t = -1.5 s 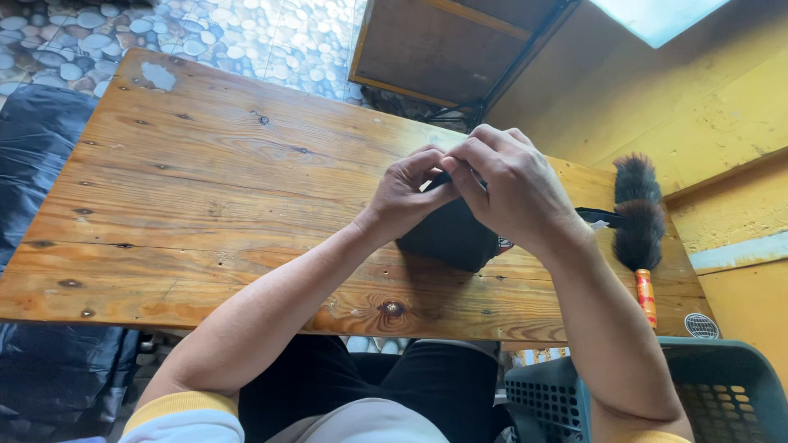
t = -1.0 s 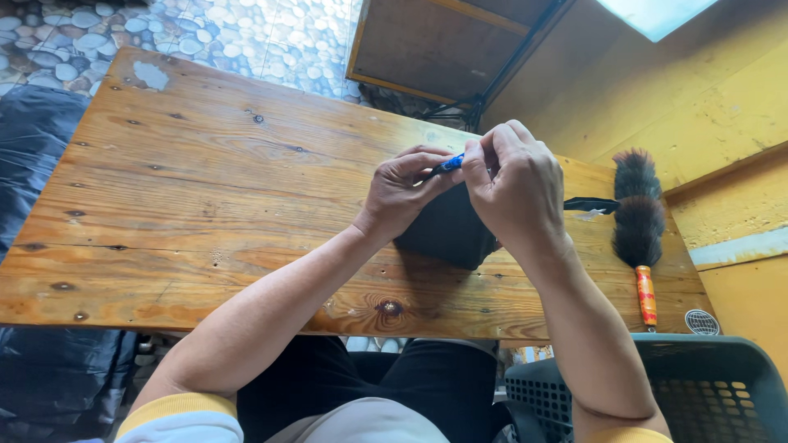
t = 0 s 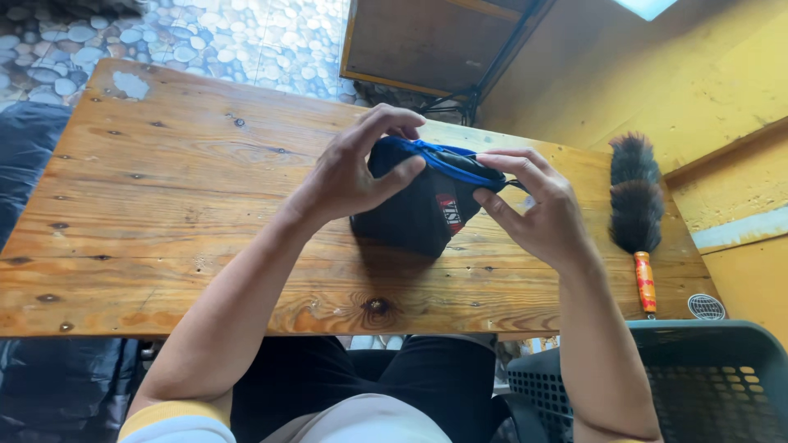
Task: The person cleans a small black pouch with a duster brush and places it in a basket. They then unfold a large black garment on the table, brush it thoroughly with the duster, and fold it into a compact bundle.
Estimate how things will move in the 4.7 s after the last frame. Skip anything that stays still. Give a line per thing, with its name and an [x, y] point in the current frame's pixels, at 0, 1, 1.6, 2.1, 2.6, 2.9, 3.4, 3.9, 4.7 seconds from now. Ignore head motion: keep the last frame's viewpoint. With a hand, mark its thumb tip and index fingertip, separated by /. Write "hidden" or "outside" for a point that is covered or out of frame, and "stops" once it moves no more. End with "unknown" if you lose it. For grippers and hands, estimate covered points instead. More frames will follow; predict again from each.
small black pouch with blue zipper: [421, 204] [434, 218] [435, 229] [436, 230] [437, 230] [434, 231] [424, 228] stops
left hand: [422, 165]/[422, 125] [438, 207]/[438, 192] [437, 216]/[433, 201] [443, 210]/[441, 187] [443, 208]/[448, 176] [442, 211]/[445, 177] [436, 211]/[431, 185] [438, 206]/[434, 141] [431, 203]/[430, 181]
right hand: [477, 194]/[479, 160] [465, 214]/[482, 172] [463, 204]/[469, 200] [462, 207]/[470, 208] [460, 210]/[476, 178] [450, 208]/[451, 192] [448, 207]/[450, 195] [449, 204]/[451, 192] [450, 199]/[452, 190]

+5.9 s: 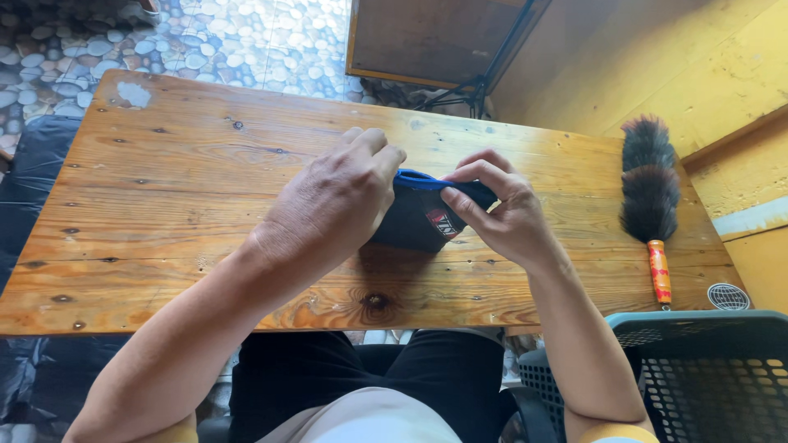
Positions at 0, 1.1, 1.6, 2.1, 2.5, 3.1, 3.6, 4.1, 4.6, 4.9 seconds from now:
small black pouch with blue zipper: [414, 217] [419, 216] [419, 217] [415, 220] [424, 227] [435, 230] [432, 232] [445, 181] [454, 180] [450, 176]
left hand: [383, 181]/[384, 185] [374, 178]/[389, 176] [372, 179]/[389, 172] [377, 174]/[390, 176] [407, 169]/[437, 165] [445, 181]/[441, 186] [456, 178]/[474, 167] [459, 115]/[450, 75] [440, 203]/[413, 146] [426, 193]/[400, 138]
right hand: [444, 193]/[443, 187] [445, 196]/[442, 189] [444, 195]/[443, 187] [444, 195]/[444, 187] [442, 200]/[445, 187] [446, 202]/[469, 173] [444, 198]/[460, 159] [491, 141]/[495, 143] [482, 200]/[497, 166] [497, 194]/[498, 167]

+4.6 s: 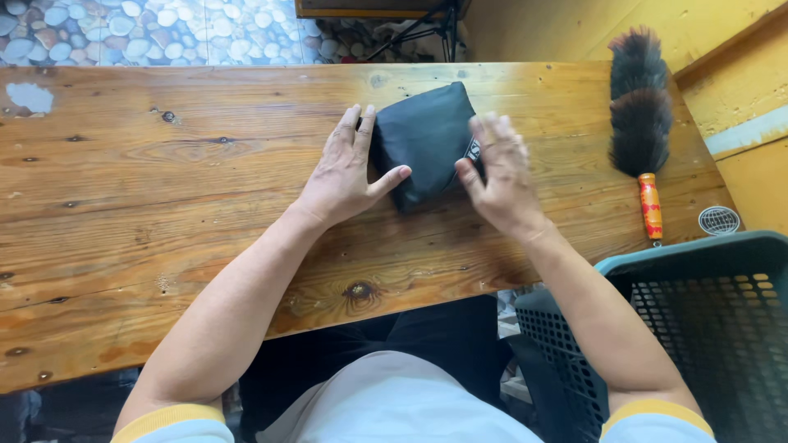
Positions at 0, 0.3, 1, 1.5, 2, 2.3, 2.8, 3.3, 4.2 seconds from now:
small black pouch with blue zipper: [424, 144] [418, 139] [421, 139] [418, 136] [432, 124] [418, 141] [415, 116] [402, 153] [397, 147]
feather duster with orange handle: [640, 132] [640, 132] [636, 110] [523, 133] [422, 159] [522, 97] [513, 51] [468, 125] [507, 144]
left hand: [411, 174]/[372, 110] [395, 163]/[355, 101] [389, 158]/[356, 104] [391, 161]/[354, 113] [385, 174]/[353, 119] [399, 167]/[352, 125] [392, 143]/[336, 81] [377, 165]/[400, 123] [334, 157]/[357, 134]
right hand: [458, 162]/[470, 119] [473, 153]/[472, 119] [627, 164]/[641, 159] [544, 228]/[540, 193] [512, 246]/[500, 215] [534, 175]/[539, 173] [503, 129]/[497, 123] [549, 244]/[542, 243] [542, 253]/[544, 224]

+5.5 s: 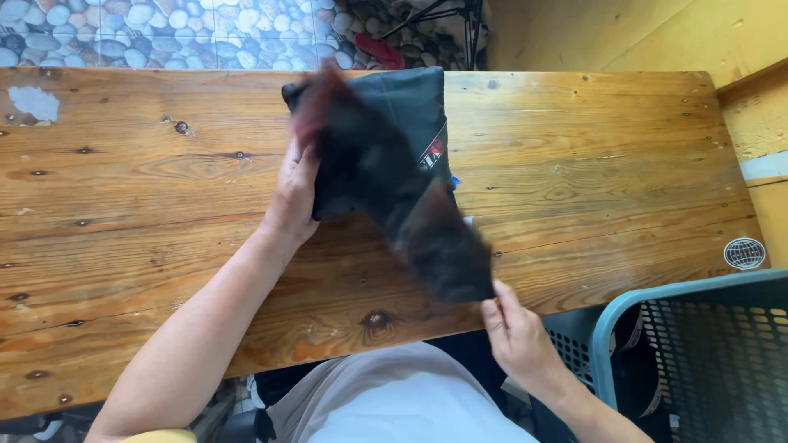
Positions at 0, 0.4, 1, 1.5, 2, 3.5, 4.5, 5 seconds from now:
small black pouch with blue zipper: [394, 129] [375, 128] [351, 140] [348, 144] [391, 137] [415, 152] [387, 164] [385, 162]
feather duster with orange handle: [412, 209] [487, 240] [441, 196] [447, 181] [413, 200] [656, 122] [697, 251] [697, 251]
left hand: [316, 137]/[322, 100] [297, 126]/[334, 115] [305, 126]/[323, 105] [288, 135]/[331, 107] [336, 153]/[336, 127] [385, 191]/[370, 139] [324, 124]/[329, 140] [326, 124]/[331, 134]
right hand: [486, 305]/[482, 279] [510, 289]/[497, 303] [486, 316]/[489, 337] [494, 299]/[477, 303] [494, 308]/[486, 285] [667, 194]/[679, 175] [427, 149]/[420, 143] [431, 146]/[425, 139]

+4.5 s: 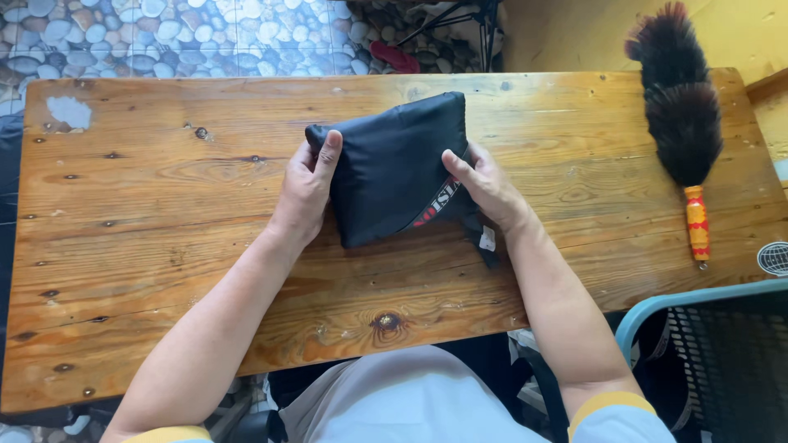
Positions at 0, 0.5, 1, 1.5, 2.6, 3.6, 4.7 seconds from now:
small black pouch with blue zipper: [394, 166] [393, 164] [556, 224] outside [643, 425] [645, 423] hidden
left hand: [332, 127]/[338, 144] [335, 128]/[340, 138] [475, 203]/[474, 203] [745, 373]/[707, 350] [637, 424]/[628, 395] [459, 251]/[458, 232] [173, 237]/[135, 208]
right hand: [434, 151]/[428, 145] [438, 148]/[432, 141] [644, 205]/[601, 187] outside [628, 417]/[630, 408] [786, 290]/outside [189, 265]/[171, 246]

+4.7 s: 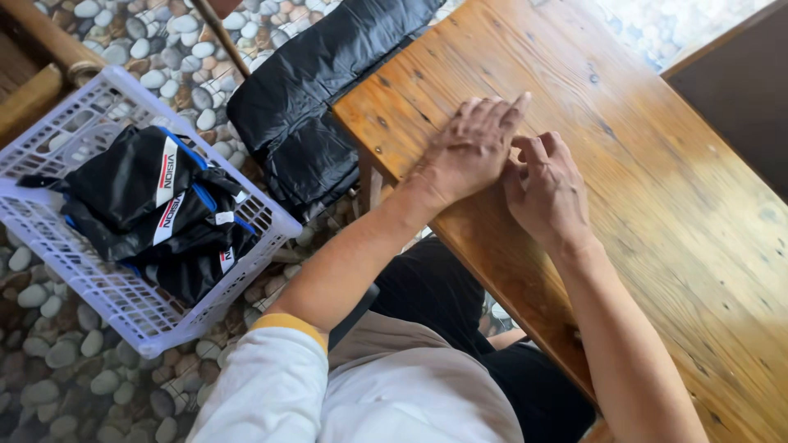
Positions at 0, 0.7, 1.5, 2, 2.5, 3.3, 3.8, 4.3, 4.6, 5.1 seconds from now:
long folded black garment: [323, 133] [323, 133] [323, 133] [316, 94] [296, 58] outside outside [586, 25] outside outside
left hand: [511, 140]/[527, 101] [364, 45]/[371, 33] [328, 168]/[344, 179] [320, 146]/[329, 162] [312, 99]/[320, 122] outside unknown
right hand: [505, 167]/[514, 145] [483, 107]/[481, 106] [482, 109]/[480, 106] [478, 107]/[477, 101] [476, 106]/[476, 102] [454, 107]/[481, 73] [400, 87]/[420, 24] [711, 55]/[777, 3] outside [777, 403]/outside

